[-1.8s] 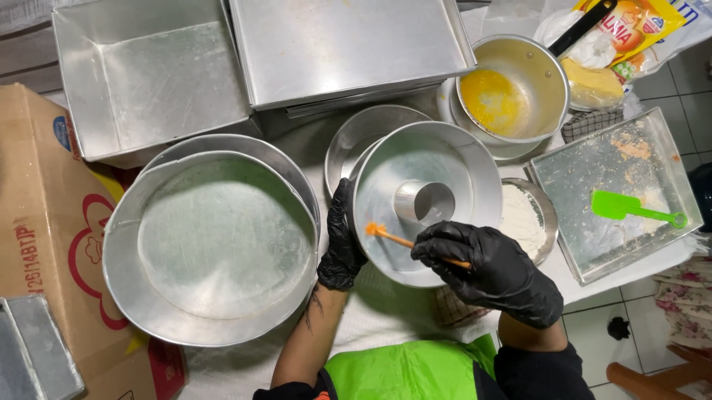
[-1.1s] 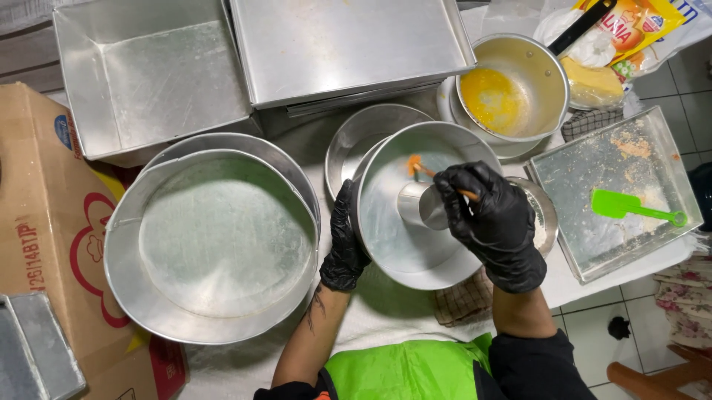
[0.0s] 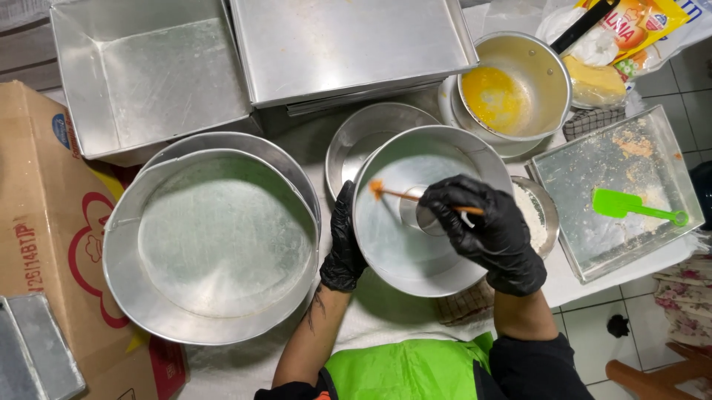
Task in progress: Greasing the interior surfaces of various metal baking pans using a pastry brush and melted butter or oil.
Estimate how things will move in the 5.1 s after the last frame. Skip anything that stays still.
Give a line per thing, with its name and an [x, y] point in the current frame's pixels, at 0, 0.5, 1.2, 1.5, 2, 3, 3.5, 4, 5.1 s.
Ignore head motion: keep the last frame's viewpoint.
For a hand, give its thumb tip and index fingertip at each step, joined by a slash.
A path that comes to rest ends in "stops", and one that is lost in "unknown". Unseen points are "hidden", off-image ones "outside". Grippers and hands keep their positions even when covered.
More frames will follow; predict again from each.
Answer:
wooden pastry brush: [428, 200] [470, 165] [449, 177] [425, 213] [468, 174] [429, 204] [428, 203] [445, 187] [428, 197]
left hand: [332, 195]/[353, 186] [342, 183]/[367, 172] [330, 197]/[348, 188] [338, 187]/[361, 177] [331, 190]/[351, 183] [331, 191]/[346, 184] [348, 192]/[356, 178] [332, 192]/[349, 185] [348, 182]/[369, 170]
right hand: [431, 197]/[429, 194] [468, 167]/[470, 165] [455, 177]/[451, 167] [429, 209]/[434, 196] [479, 170]/[503, 165] [444, 198]/[446, 176] [447, 197]/[443, 187] [462, 182]/[456, 178] [431, 209]/[424, 206]

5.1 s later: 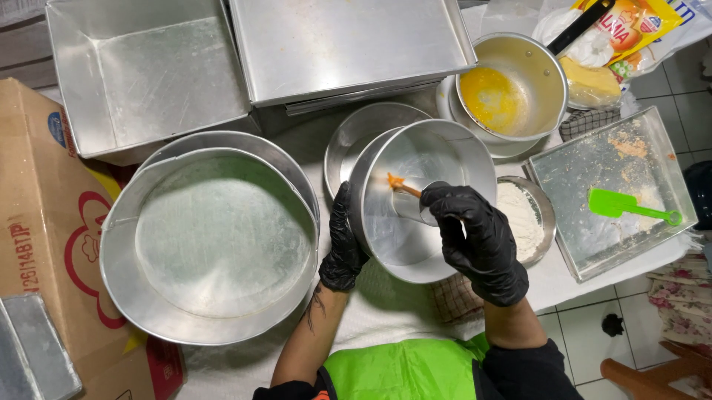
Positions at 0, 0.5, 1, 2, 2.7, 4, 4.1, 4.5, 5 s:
wooden pastry brush: [428, 197] [469, 209] [432, 231] [428, 190] [430, 200] [439, 202] [450, 190] [456, 187] [425, 216]
left hand: [347, 182]/[368, 170] [338, 178]/[364, 166] [339, 181]/[365, 172] [344, 180]/[368, 169] [345, 179]/[363, 165] [332, 196]/[347, 185] [332, 197]/[345, 185] [326, 198]/[336, 185] [329, 181]/[353, 171]
right hand: [430, 208]/[424, 206] [478, 215]/[472, 199] [448, 233]/[435, 219] [433, 208]/[427, 201] [428, 223]/[432, 199] [447, 200]/[440, 197] [456, 191]/[450, 188] [466, 184]/[459, 178] [435, 219]/[427, 215]

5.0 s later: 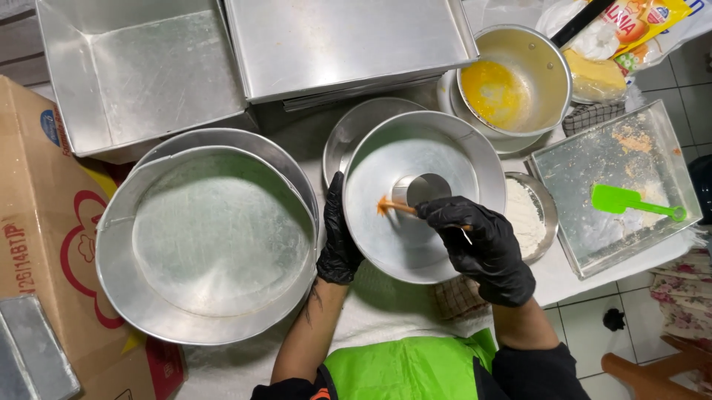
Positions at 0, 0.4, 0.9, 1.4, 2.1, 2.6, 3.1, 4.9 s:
wooden pastry brush: [425, 216] [404, 245] [410, 219] [433, 177] [467, 185] [548, 160] [470, 140] [371, 125]
small aluminum tube pan: [424, 198] [419, 198] [427, 206] [429, 214] [429, 222] [423, 187] [398, 156] [398, 160]
large round aluminum cake pan: [206, 244] [206, 244] [206, 244] [206, 244] [206, 244] [206, 244] [206, 244] [240, 201]
left hand: [328, 179]/[352, 169] [330, 179]/[354, 167] [330, 194]/[345, 182] [327, 194]/[341, 180] [353, 200]/[358, 173] [376, 224]/[352, 208] [382, 261]/[365, 214] [319, 365]/[339, 336]
right hand: [435, 219]/[427, 214] [416, 235]/[408, 234] [427, 216]/[421, 213] [446, 192]/[444, 186] [483, 185]/[472, 184] [529, 155]/[527, 139] [457, 139]/[461, 132] [354, 180]/[369, 156]

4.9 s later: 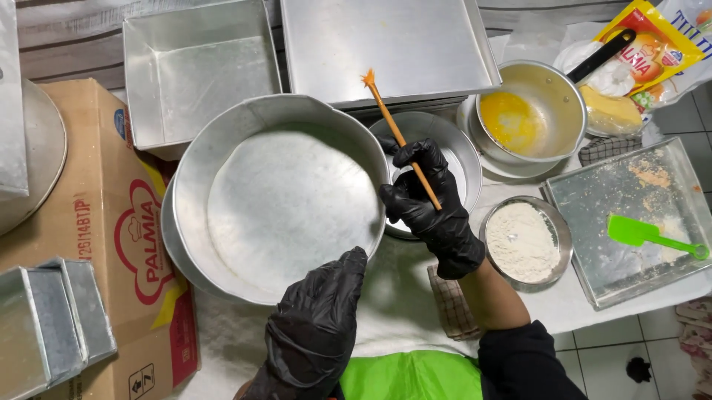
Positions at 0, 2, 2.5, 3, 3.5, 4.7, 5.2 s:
wooden pastry brush: [403, 141] [532, 119] [548, 126] [610, 118] [511, 230] [404, 269] [541, 121]
large round aluminum cake pan: [280, 200] [397, 43] stops
large square aluminum pan: [202, 76] [203, 68] [196, 57] [267, 114] [420, 239] [423, 225] [415, 225]
left hand: [337, 360]/[358, 334] [156, 111]/[133, 112] [144, 120]/[162, 125] [179, 188]/[172, 166] [330, 201]/[306, 151] [364, 166]/[340, 141] [343, 173]/[327, 145]
right hand: [383, 189]/[399, 169] [544, 110]/[535, 110] [561, 120]/[551, 119] [634, 129]/[614, 120] [554, 237]/[529, 229] [415, 263]/[409, 259] [550, 116]/[550, 116]

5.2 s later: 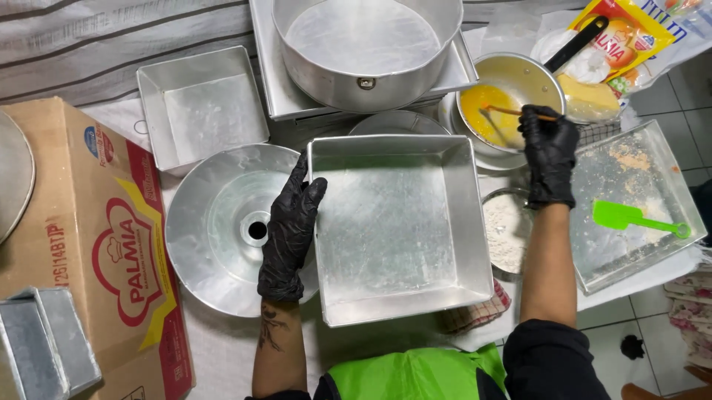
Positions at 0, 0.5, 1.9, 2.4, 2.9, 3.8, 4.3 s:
wooden pastry brush: [520, 112] [551, 107] [401, 224] [408, 189] [412, 154] [422, 156] [411, 152]
large square aluminum pan: [398, 227] [397, 199] [399, 196] stops
left hand: [323, 178]/[305, 150] [321, 165]/[298, 146] [343, 174]/[313, 157] [336, 164]/[308, 146] stops
right hand: [528, 107]/[528, 107] [570, 101]/[560, 106] [413, 212]/[408, 215] [416, 177]/[416, 193] [419, 150]/[416, 161] [427, 157]/[423, 160] [422, 154]/[414, 153]

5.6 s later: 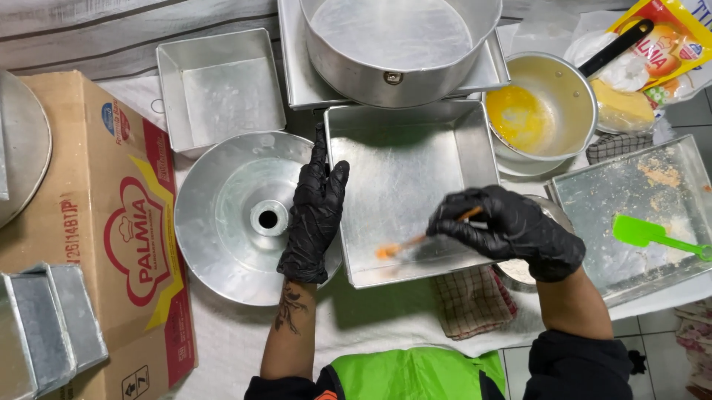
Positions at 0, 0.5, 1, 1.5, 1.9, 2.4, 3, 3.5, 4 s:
wooden pastry brush: [431, 232] [426, 176] [401, 137] [393, 258] [401, 197] [437, 154] [563, 113] [572, 129] [465, 235]
left hand: [356, 153]/[330, 142] [357, 155]/[332, 139] [352, 164]/[332, 152] [353, 155]/[329, 143] [355, 155]/[331, 140] [359, 160]/[334, 149] [344, 167]/[319, 136] [351, 154]/[324, 137] [349, 152]/[325, 138]
right hand: [430, 219]/[425, 221] [430, 174]/[425, 175] [414, 138]/[408, 133] [392, 257]/[386, 254] [403, 198]/[398, 194] [445, 157]/[441, 157] [576, 106]/[582, 110] [587, 119]/[585, 123] [473, 222]/[467, 219]

